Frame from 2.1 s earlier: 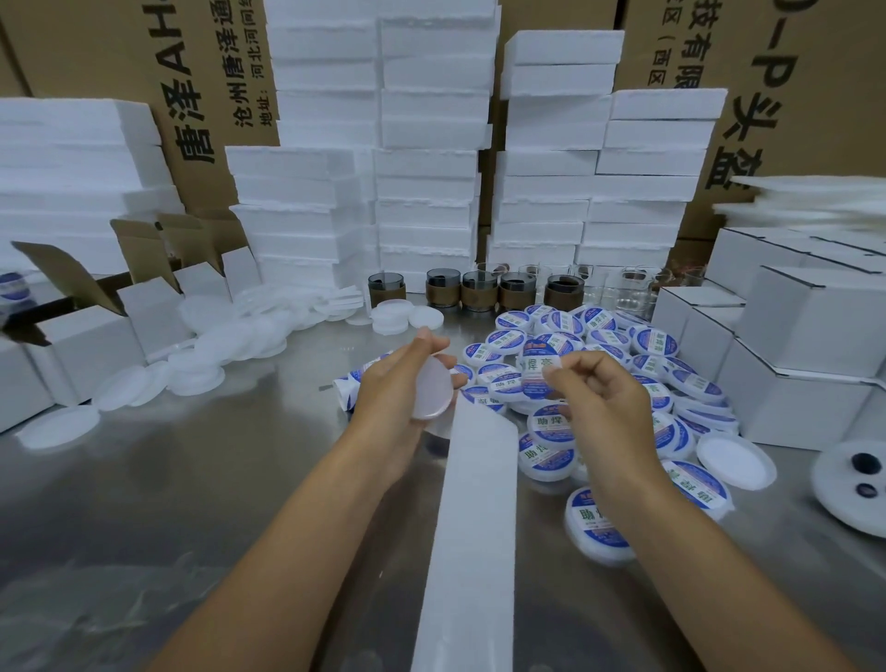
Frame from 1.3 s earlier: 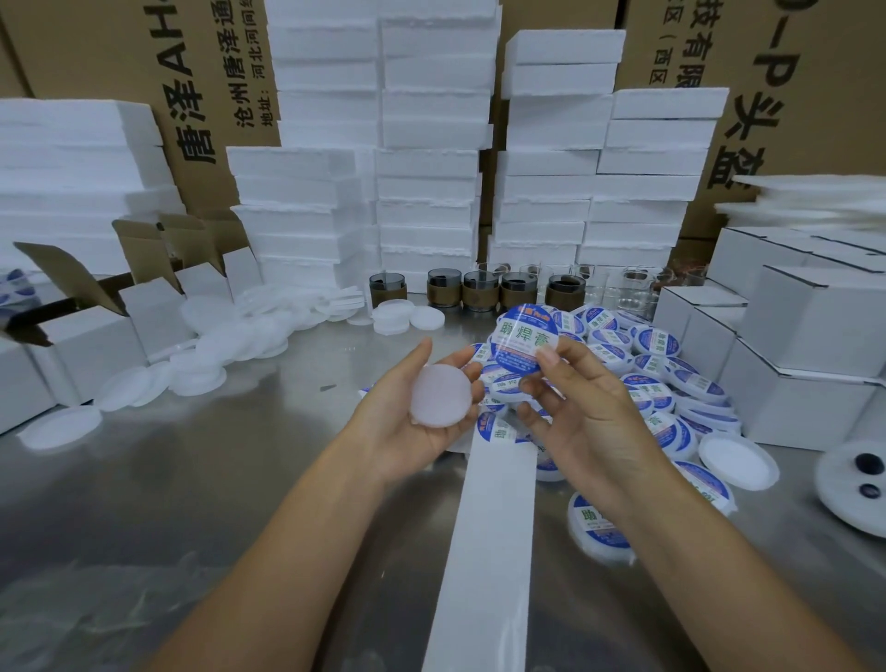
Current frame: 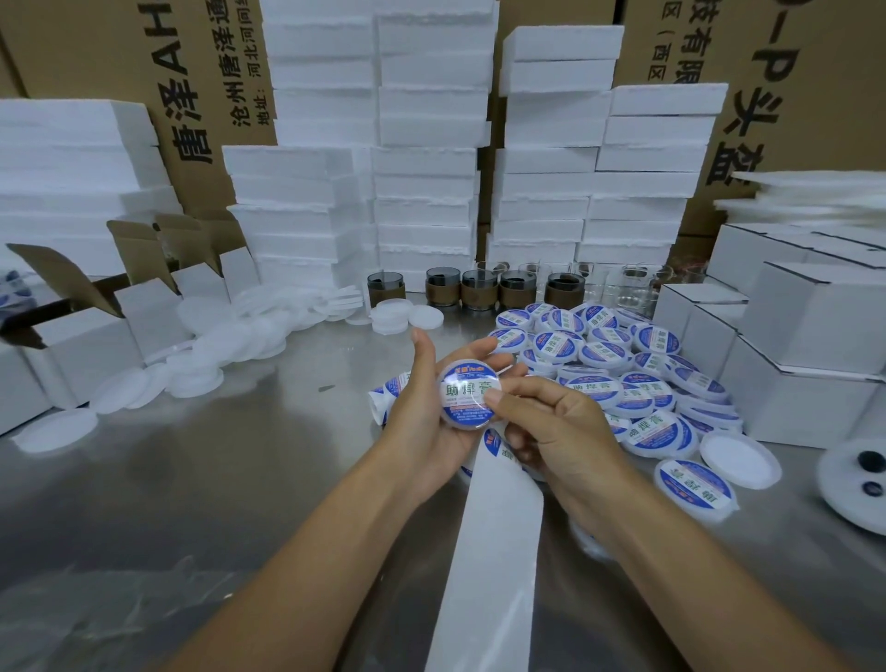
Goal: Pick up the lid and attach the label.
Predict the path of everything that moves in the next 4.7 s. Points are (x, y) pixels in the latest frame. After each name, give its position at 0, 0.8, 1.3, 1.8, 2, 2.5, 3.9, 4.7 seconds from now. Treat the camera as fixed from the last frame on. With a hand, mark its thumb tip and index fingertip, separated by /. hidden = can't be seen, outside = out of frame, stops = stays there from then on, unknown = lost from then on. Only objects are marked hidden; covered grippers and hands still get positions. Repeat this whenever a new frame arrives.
round white plastic lid: (468, 395) (471, 394) (479, 397) (489, 399) (492, 391) (506, 380) (552, 392) (552, 392)
round blue and white label: (471, 392) (471, 392) (480, 395) (489, 399) (492, 391) (506, 379) (552, 389) (552, 389)
left hand: (419, 328)/(498, 350) (496, 369)/(511, 350) (504, 369)/(517, 343) (500, 361)/(523, 347) (496, 366)/(512, 362) (514, 383)/(512, 364) (444, 331)/(453, 320) (408, 308)/(397, 303)
right hand: (482, 390)/(482, 392) (486, 389)/(488, 395) (488, 389)/(509, 398) (506, 368)/(499, 374) (508, 368)/(511, 370) (531, 359)/(529, 373) (588, 372)/(600, 350) (551, 376)/(552, 389)

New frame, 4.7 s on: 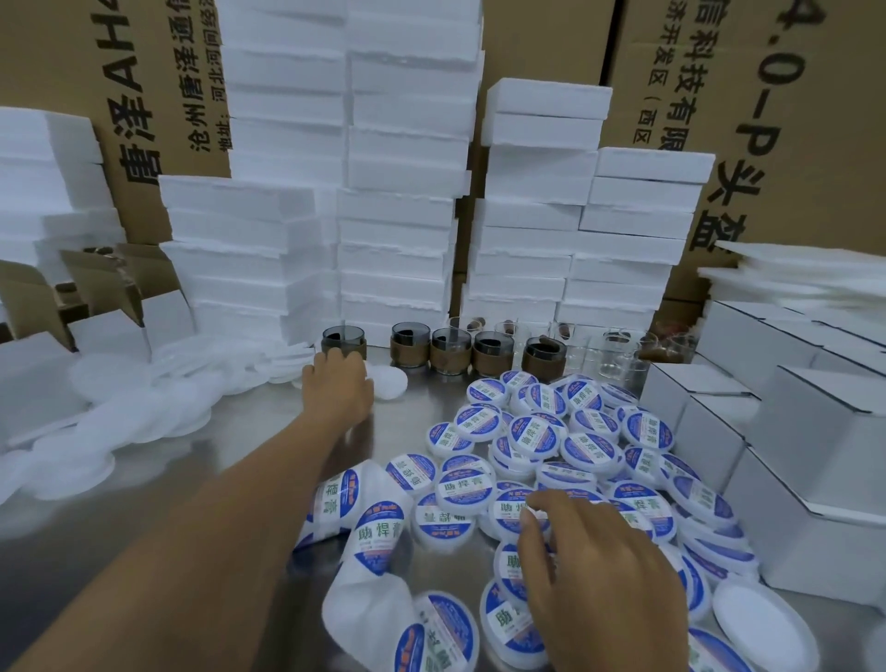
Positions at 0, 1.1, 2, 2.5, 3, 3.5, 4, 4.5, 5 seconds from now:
round white plastic lid: (354, 371) (475, 525) (391, 511) (380, 523) (418, 568) (406, 538) (405, 528) (395, 535) (393, 527)
round blue and white label: hidden hidden outside (476, 641) (493, 578) (471, 544) (476, 541) (464, 540) (485, 493)
long white label backing strip: (368, 603) (368, 603) outside outside outside outside outside outside outside
left hand: (367, 373)/(354, 365) (439, 493)/(480, 491) (393, 456)/(425, 472) (402, 484)/(425, 470) (470, 516)/(483, 521) (447, 493)/(455, 489) (453, 483)/(458, 502) (434, 475)/(429, 492) (430, 477)/(438, 484)
right hand: (532, 506)/(531, 515) (484, 503)/(477, 495) outside/(380, 616) (448, 551)/(438, 559) (473, 506)/(492, 508) (467, 521)/(462, 489) (469, 524)/(467, 492) (488, 534)/(486, 548) (485, 547)/(467, 465)

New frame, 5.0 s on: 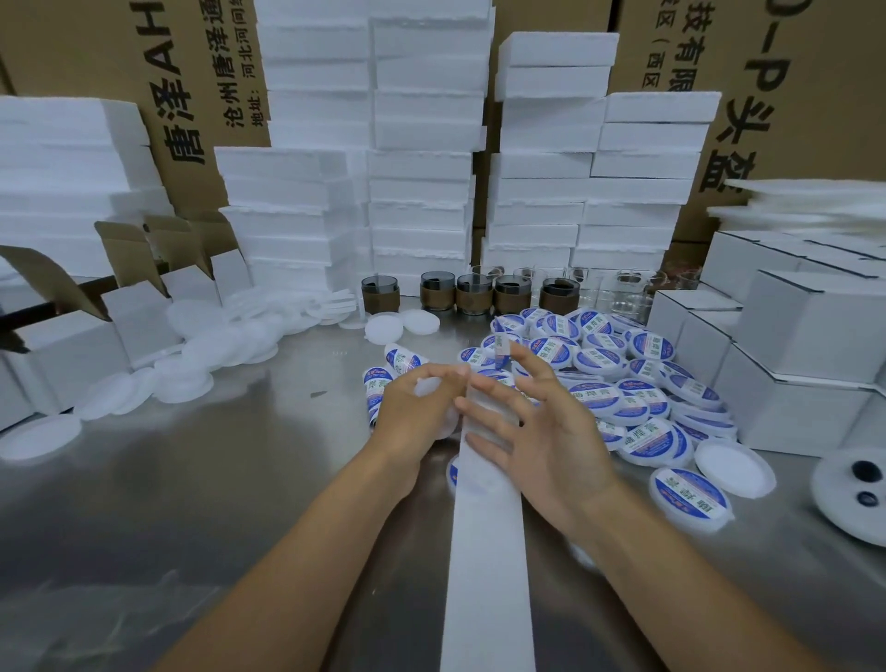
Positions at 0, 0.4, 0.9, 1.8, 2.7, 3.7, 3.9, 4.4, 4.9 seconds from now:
round white plastic lid: (439, 405) (451, 392) (484, 422) (479, 418) (486, 419) (488, 416) (483, 416) (473, 407) (473, 404)
round blue and white label: (509, 355) (524, 358) (550, 335) (477, 415) (487, 419) (488, 416) (483, 415) (473, 406) (473, 402)
left hand: (466, 367)/(472, 372) (444, 327)/(470, 351) (460, 347)/(515, 387) (435, 359)/(498, 387) (499, 376)/(516, 382) (496, 388)/(518, 377) (500, 387)/(514, 376) (488, 379)/(500, 366) (488, 377)/(499, 364)
right hand: (511, 384)/(495, 341) (524, 366)/(515, 349) (566, 330)/(557, 337) (482, 404)/(490, 404) (489, 401)/(499, 399) (505, 387)/(538, 387) (504, 386)/(527, 393) (486, 396)/(486, 380) (494, 396)/(495, 380)

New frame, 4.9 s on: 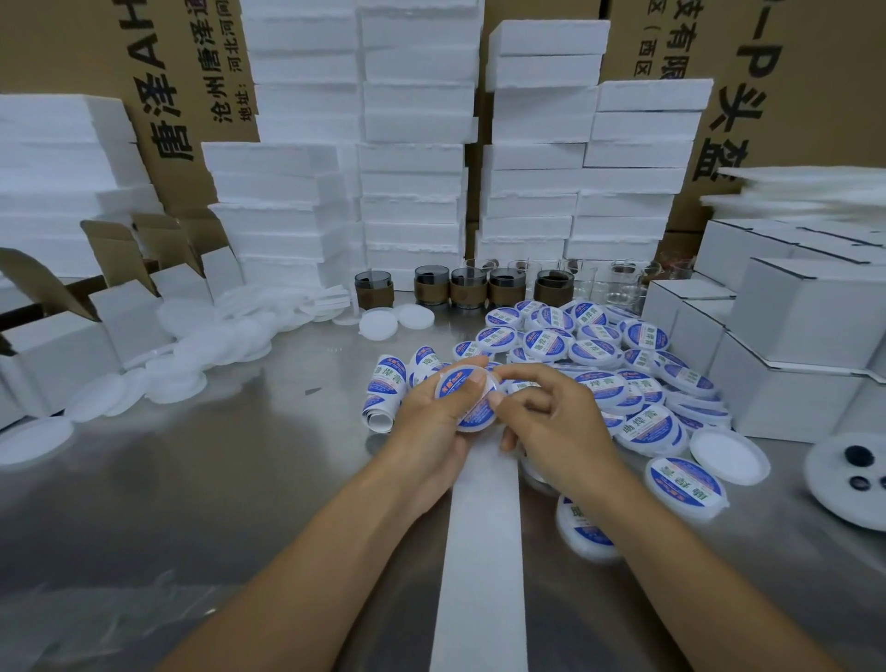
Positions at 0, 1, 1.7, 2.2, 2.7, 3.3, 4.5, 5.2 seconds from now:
round white plastic lid: (468, 398) (515, 357) (484, 378) (484, 378) (484, 378) (484, 378) hidden hidden
round white plastic lid: (378, 324) (378, 324) (378, 324) (378, 324) (381, 323) (403, 316) (447, 421) (442, 421)
round blue and white label: (468, 396) (515, 356) (484, 375) (484, 375) (484, 375) (484, 375) hidden hidden
round blue and white label: hidden hidden hidden hidden hidden hidden (473, 380) (508, 369)
long white label backing strip: (483, 531) (483, 531) (453, 554) (450, 475) (452, 446) (483, 490) (517, 541) (518, 529)
left hand: (482, 371)/(493, 357) (481, 365)/(495, 356) (433, 363)/(447, 354) (360, 298)/(366, 294) (388, 321)/(356, 320) (415, 315)/(419, 292) (453, 412)/(471, 374) (446, 411)/(462, 400)
right hand: (489, 389)/(489, 374) (526, 363)/(533, 325) (463, 426)/(465, 425) (451, 441)/(452, 395) (462, 453)/(478, 462) (486, 401)/(480, 379) (515, 432)/(459, 374) (513, 410)/(512, 329)

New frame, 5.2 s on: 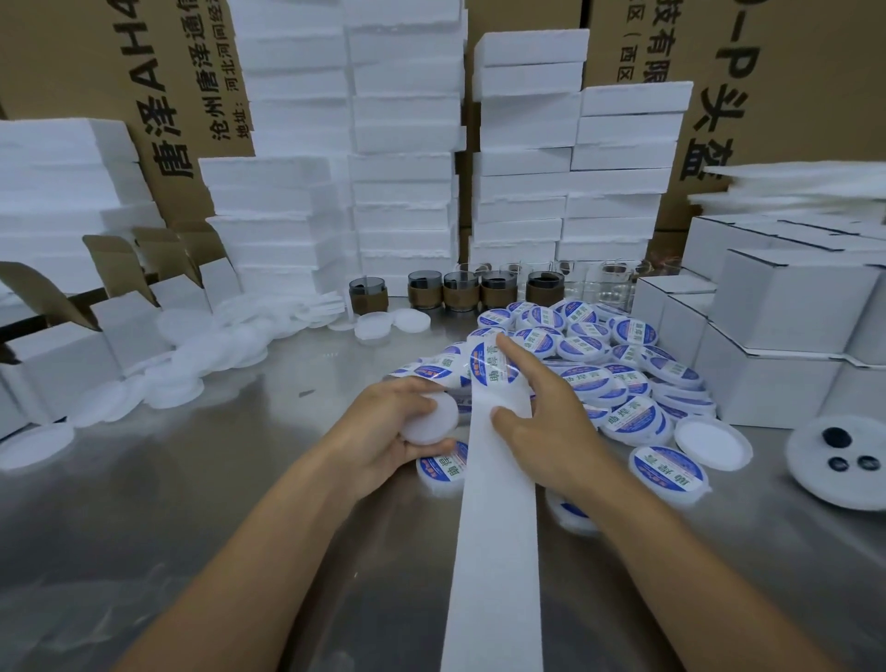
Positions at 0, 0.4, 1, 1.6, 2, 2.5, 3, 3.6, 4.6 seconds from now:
round white plastic lid: (431, 417) (439, 416) (431, 406) (434, 405) (436, 409) (437, 423) (421, 413) (398, 368) (451, 398)
round blue and white label: (491, 363) (482, 365) (476, 380) (476, 401) (479, 412) (477, 421) (523, 343) (466, 329) (452, 392)
long white label backing strip: (497, 513) (490, 518) (477, 527) (461, 536) (460, 537) (468, 537) (456, 522) (446, 543) (446, 543)
left hand: (434, 407)/(448, 395) (444, 407)/(470, 386) (462, 377)/(460, 370) (466, 392)/(468, 368) (469, 402)/(475, 382) (461, 379)/(472, 390) (441, 369)/(449, 385) (393, 343)/(396, 328) (453, 375)/(477, 364)
right hand: (497, 403)/(494, 325) (487, 404)/(475, 328) (461, 381)/(451, 351) (478, 387)/(479, 367) (476, 397)/(481, 381) (471, 403)/(474, 398) (522, 326)/(508, 367) (464, 400)/(451, 335) (454, 389)/(459, 378)

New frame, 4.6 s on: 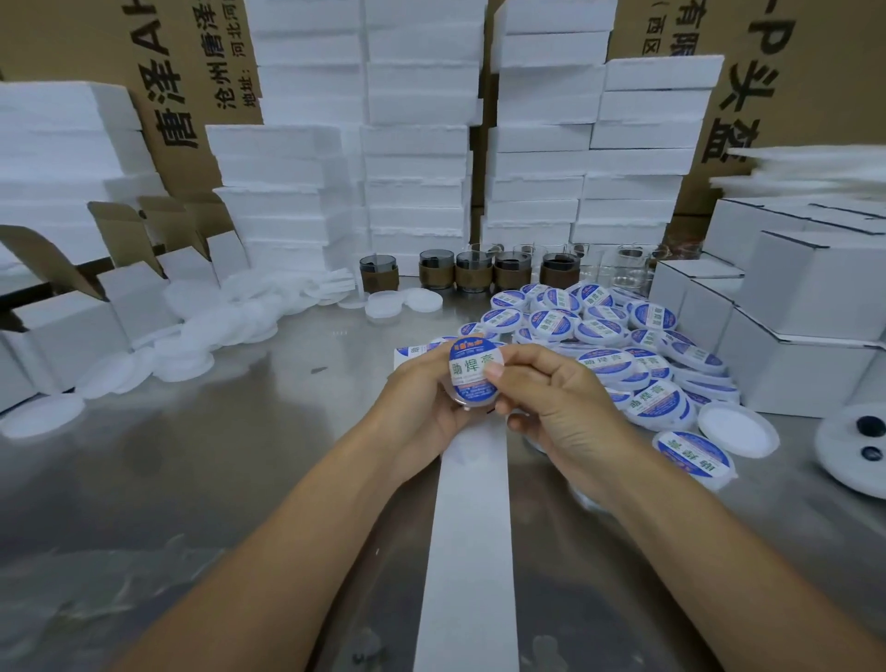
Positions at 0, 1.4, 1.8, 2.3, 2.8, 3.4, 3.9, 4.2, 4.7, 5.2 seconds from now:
round white plastic lid: (471, 377) (485, 375) (487, 375) (487, 375) (490, 375) (482, 375) (495, 370) (492, 365) (489, 361) (489, 351)
round blue and white label: (475, 370) (485, 373) (487, 373) (488, 373) (491, 373) (482, 372) (495, 369) (492, 364) (489, 359) (489, 350)
left hand: (474, 354)/(499, 343) (467, 348)/(493, 345) (467, 347)/(495, 345) (469, 347)/(499, 344) (478, 344)/(504, 342) (482, 367)/(493, 351) (499, 366)/(511, 342) (512, 386)/(509, 333) (486, 351)/(497, 324) (497, 354)/(495, 320)
right hand: (478, 367)/(482, 357) (493, 365)/(504, 360) (493, 369)/(503, 361) (494, 369)/(503, 364) (496, 370)/(506, 365) (506, 368)/(500, 368) (515, 347)/(540, 375) (509, 340)/(522, 364) (489, 359)/(510, 346) (496, 355)/(508, 339)

